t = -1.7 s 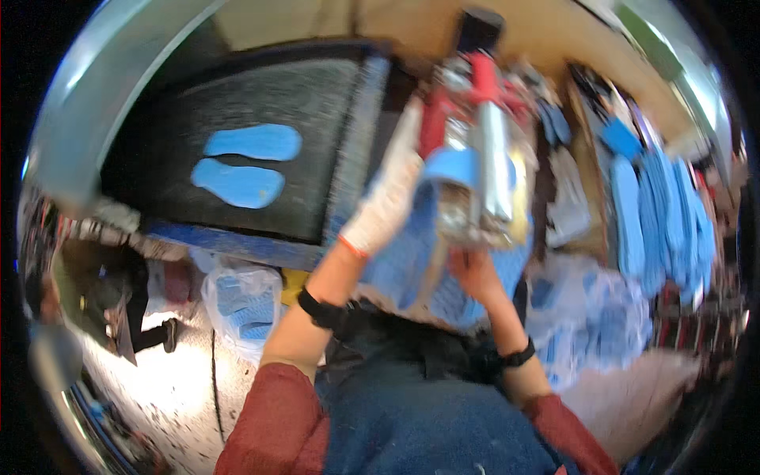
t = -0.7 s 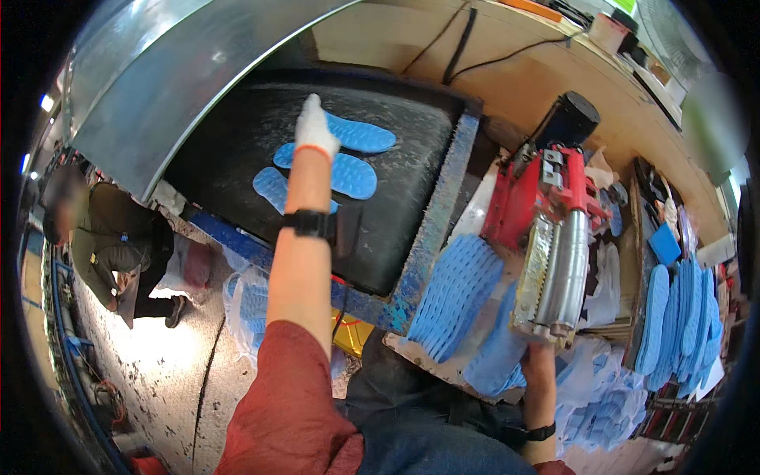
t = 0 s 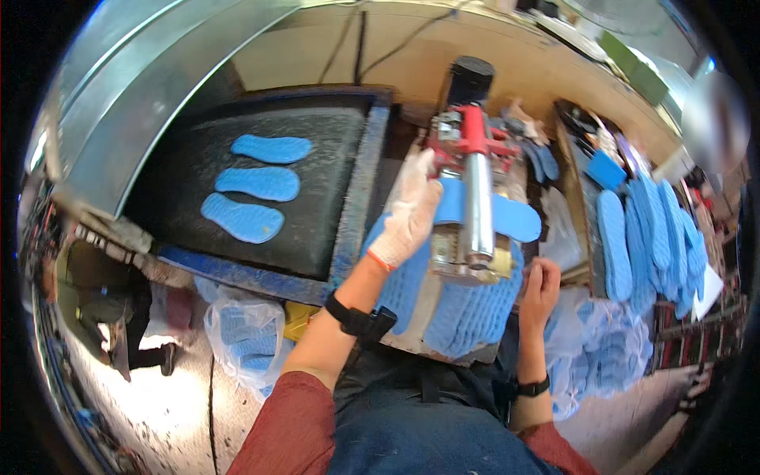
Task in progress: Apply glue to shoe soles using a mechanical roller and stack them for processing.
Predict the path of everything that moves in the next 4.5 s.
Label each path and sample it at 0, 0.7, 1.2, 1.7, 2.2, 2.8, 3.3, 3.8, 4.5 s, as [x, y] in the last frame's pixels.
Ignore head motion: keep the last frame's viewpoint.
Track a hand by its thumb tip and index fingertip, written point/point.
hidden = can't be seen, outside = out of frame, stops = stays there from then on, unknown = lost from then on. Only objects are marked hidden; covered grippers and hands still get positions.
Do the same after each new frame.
blue shoe sole: [489, 211] [344, 157] [302, 117] stops
blue shoe sole: hidden [459, 306] [460, 327] [499, 282] [487, 214] [428, 254] [339, 225] [322, 227] [322, 227]
blue shoe sole: hidden hidden hidden hidden hidden hidden [428, 276] [537, 225] [442, 228]
left hand: [439, 186]/[434, 156] [302, 128]/[330, 125] [262, 114]/[277, 111] [333, 257]/[330, 238] [445, 188]/[445, 147] [394, 238]/[415, 237] [309, 217]/[328, 208] [355, 225]/[359, 195] [396, 233]/[400, 211]
right hand: [533, 267]/[531, 263] [471, 284]/[480, 264] [466, 288]/[475, 272] [512, 277]/[508, 269] [497, 251]/[507, 227] [449, 293]/[448, 288] [427, 281]/[444, 259] [546, 256]/[551, 234] [465, 296]/[480, 279]

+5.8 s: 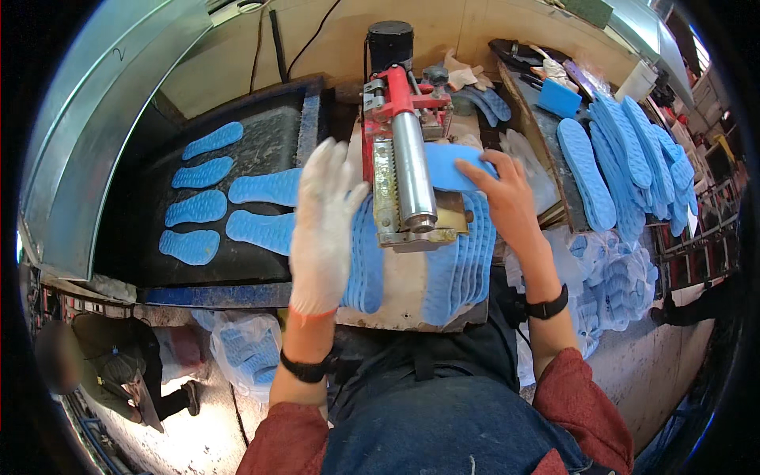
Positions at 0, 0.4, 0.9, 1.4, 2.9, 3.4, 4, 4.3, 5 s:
blue shoe sole: [457, 167] [420, 173] [345, 249] [250, 157] [261, 154] stops
blue shoe sole: hidden hidden hidden [424, 292] [294, 131] [272, 122] stops
blue shoe sole: hidden hidden hidden hidden [441, 295] [441, 294] [466, 171] [425, 170] [316, 282]
left hand: [299, 179]/[321, 146] [358, 162]/[351, 137] [285, 220]/[318, 211] [266, 138]/[259, 138] [253, 122]/[269, 122] [287, 104]/[276, 89] [306, 212]/[304, 169] [365, 155]/[352, 121] [268, 259]/[298, 241]
right hand: [488, 183]/[469, 159] [492, 217]/[485, 217] [391, 257]/[402, 233] [445, 251]/[442, 232] [441, 264]/[445, 241] [442, 261]/[446, 238] [491, 191]/[487, 169] [469, 200]/[469, 183] [382, 268]/[394, 232]

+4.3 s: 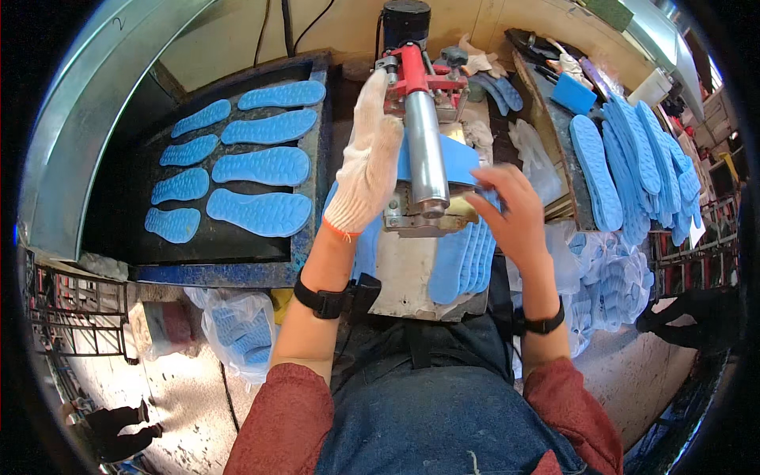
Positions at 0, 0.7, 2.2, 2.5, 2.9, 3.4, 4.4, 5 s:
blue shoe sole: [437, 159] [309, 270] [121, 227] stops
blue shoe sole: hidden hidden [476, 158] [445, 153] [341, 203] [138, 217] hidden hidden
blue shoe sole: hidden hidden hidden hidden [458, 270] [471, 246] [429, 156] [376, 191]
left hand: [375, 139]/[362, 101] [264, 244]/[297, 225] [211, 169]/[244, 125] [373, 123]/[377, 92] [353, 203]/[369, 180] [151, 215]/[156, 208] [309, 127]/[337, 83] [345, 214]/[355, 191]
right hand: [480, 193]/[481, 176] [381, 256]/[395, 219] [524, 193]/[509, 160] [495, 188]/[499, 154] [463, 263]/[482, 232] [482, 260]/[496, 228] [473, 188]/[457, 161] [439, 254]/[434, 246]

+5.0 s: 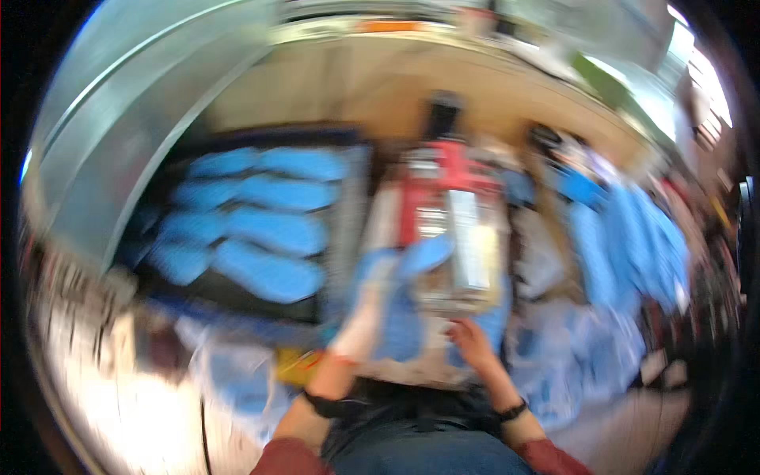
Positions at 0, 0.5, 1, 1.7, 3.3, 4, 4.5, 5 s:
blue shoe sole: [410, 271] [221, 243] [164, 188] stops
blue shoe sole: hidden hidden [414, 308] [461, 237] [180, 161] stops
left hand: [385, 289]/[391, 269] [163, 230]/[178, 222] [125, 230]/[138, 219] [424, 214]/[422, 175] [176, 273]/[191, 259] [420, 293]/[415, 265] [374, 254]/[369, 238] [371, 282]/[358, 258]
right hand: [453, 328]/[448, 321] [408, 318]/[410, 298] [400, 315]/[412, 295] [513, 258]/[505, 228] [482, 324]/[484, 313] [461, 311]/[461, 299] [455, 315]/[456, 304] unknown

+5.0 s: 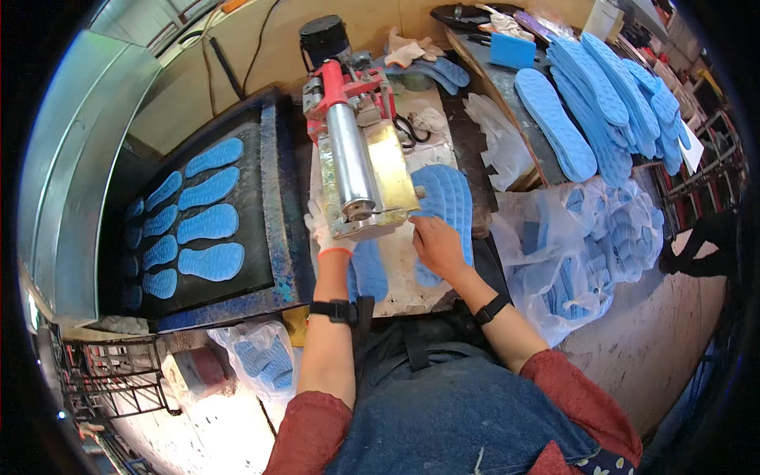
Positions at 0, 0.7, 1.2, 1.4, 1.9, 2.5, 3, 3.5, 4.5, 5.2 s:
blue shoe sole: [427, 220] [413, 226] [408, 242] [418, 254] [422, 259] hidden hidden hidden hidden hidden
blue shoe sole: hidden hidden hidden hidden [324, 244] [310, 235] [311, 243] [287, 183] [287, 240] [456, 229]
left hand: [322, 231]/[303, 214] [362, 223]/[347, 229] [355, 232]/[341, 231] [366, 232]/[351, 224] [351, 230]/[320, 213] [308, 189]/[312, 149] [308, 228]/[319, 186] [284, 181]/[289, 165] [251, 250]/[243, 222] [309, 250]/[298, 207]

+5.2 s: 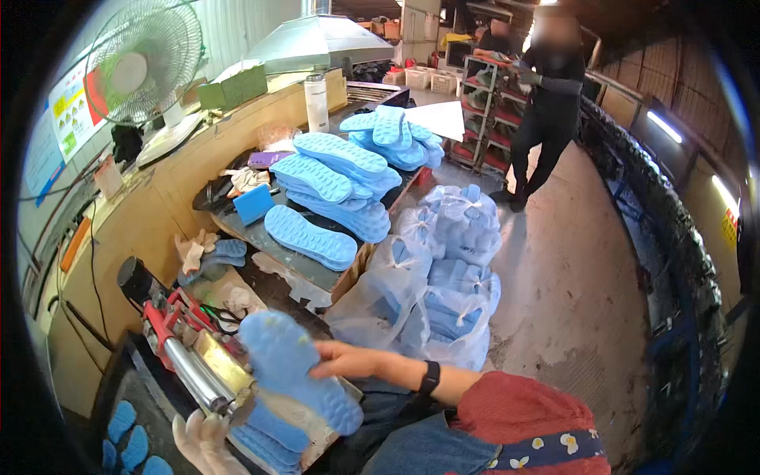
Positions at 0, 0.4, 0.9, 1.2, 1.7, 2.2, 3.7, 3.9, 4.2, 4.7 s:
blue shoe sole: [297, 368] [280, 369] [294, 374] [312, 364] [252, 321] [222, 356] [202, 452] [198, 453] [189, 457] [189, 457]
blue shoe sole: hidden hidden hidden [257, 436] [257, 436] [257, 436] [262, 421] [273, 427] [287, 381] [197, 370]
left hand: [214, 440]/[191, 418] [194, 447]/[195, 444] [200, 448]/[192, 443] [203, 440]/[180, 436] [199, 455]/[189, 450] [171, 393]/[166, 378] [188, 470]/[185, 457] outside/[193, 473] outside [157, 392]/[147, 367]
right hand: [312, 380]/[291, 368] [284, 367]/[273, 345] [289, 382]/[284, 358] [297, 369]/[293, 341] [275, 327]/[244, 322] [295, 332]/[285, 323] [273, 414]/[282, 400] [271, 419]/[266, 398] [279, 373]/[281, 355] [242, 355]/[222, 350]

